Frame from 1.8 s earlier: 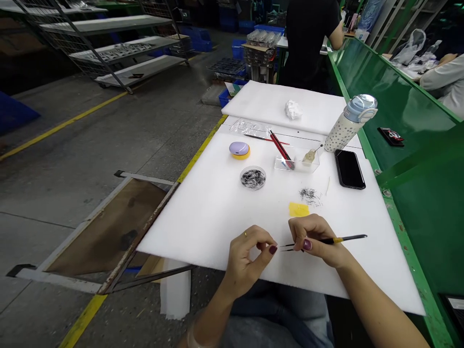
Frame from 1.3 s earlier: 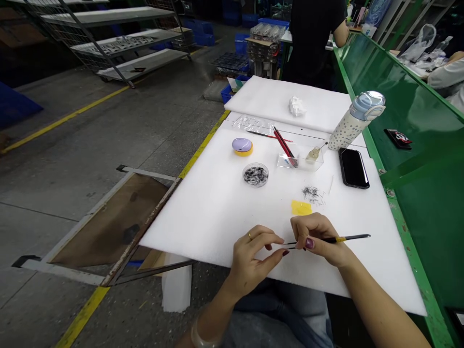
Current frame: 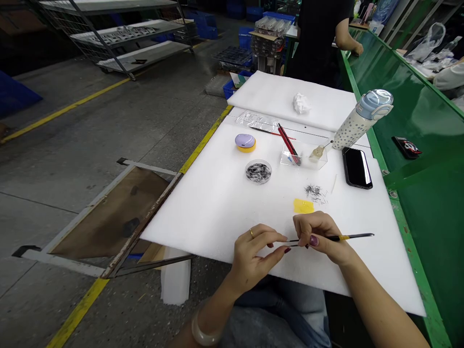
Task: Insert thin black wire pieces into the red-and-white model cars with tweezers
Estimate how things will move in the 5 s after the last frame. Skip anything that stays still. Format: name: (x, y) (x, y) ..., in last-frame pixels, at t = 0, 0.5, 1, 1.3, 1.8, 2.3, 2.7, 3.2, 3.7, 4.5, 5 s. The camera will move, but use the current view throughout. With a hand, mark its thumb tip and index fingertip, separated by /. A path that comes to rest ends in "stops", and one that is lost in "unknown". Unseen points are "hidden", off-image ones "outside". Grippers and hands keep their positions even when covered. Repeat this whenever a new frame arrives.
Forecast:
black tweezers with yellow band: (331, 238) (329, 237) (325, 237) (325, 237) (325, 238) (324, 239) (325, 239) (324, 238) (324, 238) (328, 238) (388, 239)
left hand: (287, 246)/(287, 241) (284, 244)/(284, 243) (283, 245)/(282, 247) (283, 245)/(281, 246) (283, 244)/(280, 245) (282, 244)/(281, 245) (281, 244)/(282, 245) (284, 245)/(282, 240) (284, 244)/(284, 243) (282, 243)/(283, 243) (277, 243)/(277, 251)
right hand: (307, 241)/(310, 250) (306, 241)/(309, 250) (291, 250)/(302, 247) (291, 249)/(306, 244) (291, 253)/(310, 250) (292, 252)/(310, 251) (291, 261)/(309, 253) (290, 251)/(310, 250) (289, 247)/(306, 248) (293, 245)/(309, 246) (358, 250)/(367, 243)

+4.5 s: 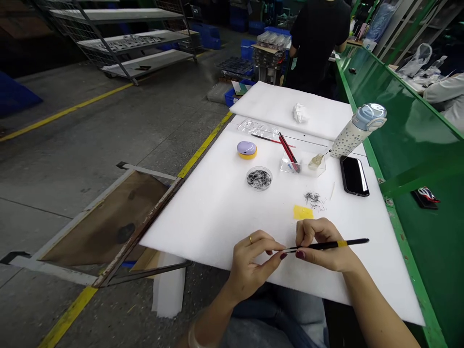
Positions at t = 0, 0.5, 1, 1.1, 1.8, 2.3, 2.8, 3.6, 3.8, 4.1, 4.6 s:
black tweezers with yellow band: (327, 246) (384, 247) hidden hidden hidden (329, 304) (360, 202) (370, 239) (362, 242) (359, 243) hidden
red-and-white model car on black base: (426, 198) (426, 198) (426, 198) (434, 206) outside (293, 264) stops
thin glue needle with black knob: (326, 154) (326, 154) (326, 154) (326, 154) (326, 154) (326, 154) (326, 154) (322, 236) (321, 234) (320, 234) hidden
left hand: (283, 251)/(284, 251) (277, 251)/(278, 259) (278, 251)/(271, 269) (280, 251)/(273, 269) (286, 259)/(280, 271) (298, 282)/(286, 269) (278, 258)/(283, 262) (282, 260)/(282, 259) stops
right hand: (294, 253)/(309, 254) (357, 258)/(365, 250) (456, 197)/outside (451, 205)/(452, 214) outside (302, 270)/(321, 285) (337, 180)/(335, 192) (339, 206)/(348, 229) (328, 209)/(336, 229) (327, 211)/(332, 229) unknown

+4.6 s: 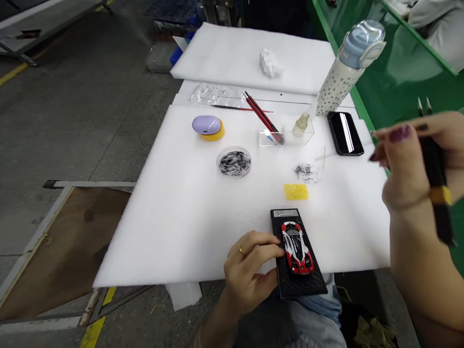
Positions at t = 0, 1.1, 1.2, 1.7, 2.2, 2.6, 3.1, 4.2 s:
black tweezers with yellow band: hidden (347, 144) (344, 142) (326, 143) (333, 141) (328, 142) (333, 141) (356, 154)

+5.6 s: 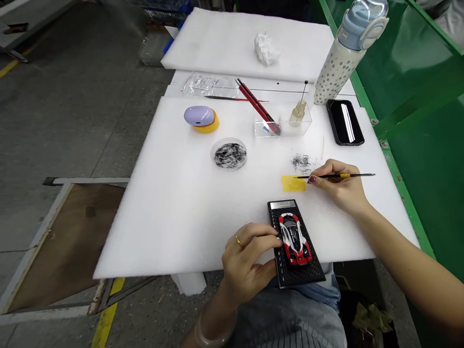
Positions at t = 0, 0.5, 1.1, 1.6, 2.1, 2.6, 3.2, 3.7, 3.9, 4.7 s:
black tweezers with yellow band: (336, 176) (341, 177) (346, 225) (343, 228) (341, 229) (342, 230) (342, 230) (342, 230) (346, 227) (389, 250)
red-and-white model car on black base: (295, 242) (294, 241) (295, 238) (295, 238) (295, 238) (295, 238) (295, 238) (295, 238) (295, 238) (322, 226)
thin black wire piece: (297, 178) (295, 178) (302, 221) (300, 225) (299, 226) (300, 227) (301, 227) (301, 227) hidden hidden
left hand: (284, 250)/(279, 245) (284, 251)/(280, 245) (282, 245)/(280, 242) (282, 244)/(281, 241) (281, 244)/(280, 240) (281, 244)/(281, 240) (280, 243)/(280, 239) (281, 245)/(280, 240) (281, 245)/(280, 241) (331, 235)/(336, 242)
right hand: (306, 179)/(316, 178) (313, 180)/(322, 180) (329, 225)/(336, 232) (326, 228)/(333, 236) (323, 227)/(332, 236) (321, 228)/(333, 236) (320, 229)/(333, 236) (321, 230)/(332, 236) (333, 227)/(341, 231) (345, 239)/(359, 236)

